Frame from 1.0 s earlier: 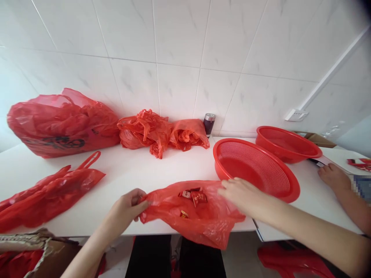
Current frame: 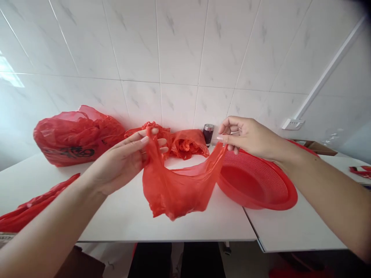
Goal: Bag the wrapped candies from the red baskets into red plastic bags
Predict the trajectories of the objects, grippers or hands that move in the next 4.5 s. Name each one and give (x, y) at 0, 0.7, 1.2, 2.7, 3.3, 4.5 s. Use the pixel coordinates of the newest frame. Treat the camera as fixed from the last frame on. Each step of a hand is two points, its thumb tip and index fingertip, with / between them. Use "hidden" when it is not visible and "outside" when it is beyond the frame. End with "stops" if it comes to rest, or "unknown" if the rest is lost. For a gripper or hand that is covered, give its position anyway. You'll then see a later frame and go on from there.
red plastic bag: (179, 188) (160, 197) (171, 197) (172, 203) (170, 202) (23, 203)
left hand: (151, 138)/(159, 136) (168, 160)/(169, 176) (162, 182)/(169, 178) (149, 203)/(154, 198) (136, 191)/(140, 181) (34, 182)/(26, 184)
right hand: (217, 139)/(222, 137) (179, 169)/(181, 172) (172, 170)/(165, 169) (191, 188)/(188, 187) (197, 186)/(194, 182) (191, 186)/(195, 182)

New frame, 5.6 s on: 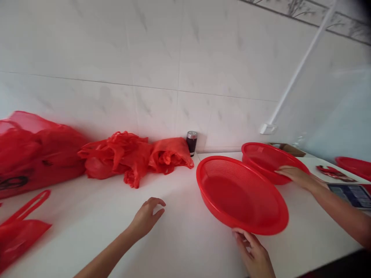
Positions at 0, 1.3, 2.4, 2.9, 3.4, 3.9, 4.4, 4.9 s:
red plastic bag: hidden (166, 160) (208, 238) (193, 267) (178, 258) outside (193, 268) (189, 237)
red plastic basket: (241, 193) (267, 158) stops
red plastic basket: (272, 161) (272, 161) (272, 161) (272, 161) (272, 161) (272, 161) (272, 161) (297, 214)
left hand: (162, 209)/(165, 208) (169, 207)/(170, 207) (185, 217)/(176, 201) (197, 251)/(191, 221) (117, 234)/(118, 223) outside outside (146, 232)/(162, 214)
right hand: (236, 235)/(232, 232) (166, 165)/(166, 160) outside (204, 269)/(204, 240) (232, 238)/(234, 245) (229, 254)/(233, 267) (242, 260)/(222, 240) (274, 236)/(269, 225)

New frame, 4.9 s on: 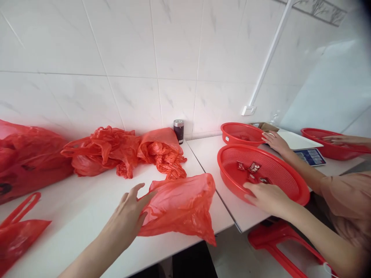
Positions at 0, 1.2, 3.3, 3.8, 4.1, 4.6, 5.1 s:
red plastic bag: (180, 205) hidden (158, 217) (149, 216) (137, 217) (132, 213) (119, 223)
red plastic basket: (262, 175) (229, 179) stops
handful of wrapped candies: (252, 171) (226, 182) (157, 218) (153, 224) hidden hidden hidden
right hand: (246, 192)/(243, 186) (220, 195)/(219, 177) (211, 180)/(206, 175) (179, 208)/(171, 206) unknown

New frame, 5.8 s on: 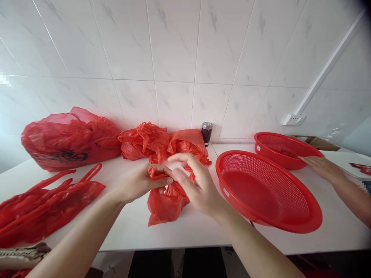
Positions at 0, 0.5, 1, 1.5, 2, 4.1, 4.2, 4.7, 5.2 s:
red plastic bag: (168, 197) (171, 205) (167, 206) (172, 199) (172, 197) hidden hidden hidden hidden
red plastic bag: hidden hidden hidden hidden hidden (189, 185) (186, 185) (189, 189) (192, 199)
left hand: (172, 180)/(172, 186) (164, 177)/(170, 172) (141, 199)/(145, 201) (158, 186)/(161, 190) (152, 190)/(155, 192) (134, 181)/(130, 177) (156, 190)/(156, 185) (170, 190)/(169, 187) (189, 196)/(185, 194)
right hand: (173, 174)/(166, 166) (173, 171)/(175, 181) (185, 184)/(188, 187) (184, 184)/(186, 187) (191, 185)/(191, 186) (202, 184)/(202, 185) (200, 187)/(202, 188) (231, 186)/(235, 194) (214, 202)/(219, 215)

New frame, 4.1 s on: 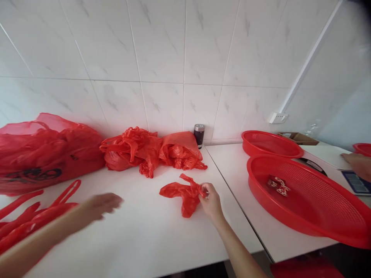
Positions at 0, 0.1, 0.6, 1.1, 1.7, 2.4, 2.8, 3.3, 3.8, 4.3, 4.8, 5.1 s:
red plastic bag: (185, 195) (182, 196) (186, 202) (191, 216) (194, 233) (192, 215) (205, 246) (192, 276) (208, 229) stops
red plastic basket: (307, 197) (307, 197) (307, 197) (307, 197) (307, 197) (307, 197) (313, 197) (276, 196) (274, 193) stops
handful of wrapped candies: (278, 185) (278, 185) (278, 185) (278, 185) (278, 185) (278, 185) (278, 185) (278, 185) (240, 179) (242, 174) (262, 194) (248, 198)
left hand: (120, 202)/(116, 196) (148, 209)/(148, 202) (165, 205)/(163, 200) (187, 212)/(182, 208) (172, 211)/(174, 213) (152, 213)/(164, 199) (163, 234)/(171, 219) outside (177, 219)/(172, 198) (185, 217)/(178, 202) stops
right hand: (200, 193)/(200, 193) (198, 196)/(200, 198) (231, 194)/(236, 202) (217, 218)/(224, 233) (204, 227)/(193, 224) (221, 244)/(209, 233) (269, 206)/(265, 189) (237, 177)/(239, 165) (234, 186)/(244, 170) (239, 177)/(236, 172) (254, 192)/(252, 186) unknown

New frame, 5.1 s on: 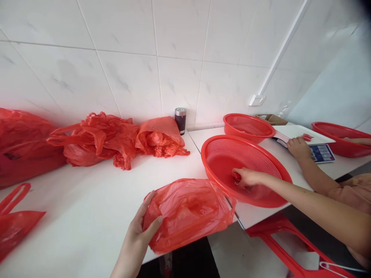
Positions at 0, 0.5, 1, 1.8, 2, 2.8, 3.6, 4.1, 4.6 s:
red plastic bag: (188, 214) (182, 209) (170, 213) (138, 216) (112, 235) (133, 207) (142, 214) (150, 205) (153, 204)
handful of wrapped candies: (226, 178) (174, 204) (160, 223) hidden hidden hidden hidden hidden hidden
left hand: (160, 211)/(154, 192) (160, 215)/(152, 190) (126, 225)/(128, 223) (88, 166)/(110, 149) (142, 172)/(146, 160) (127, 182)/(133, 186) (103, 218)/(111, 219) (127, 193)/(130, 197) (133, 197)/(129, 200)

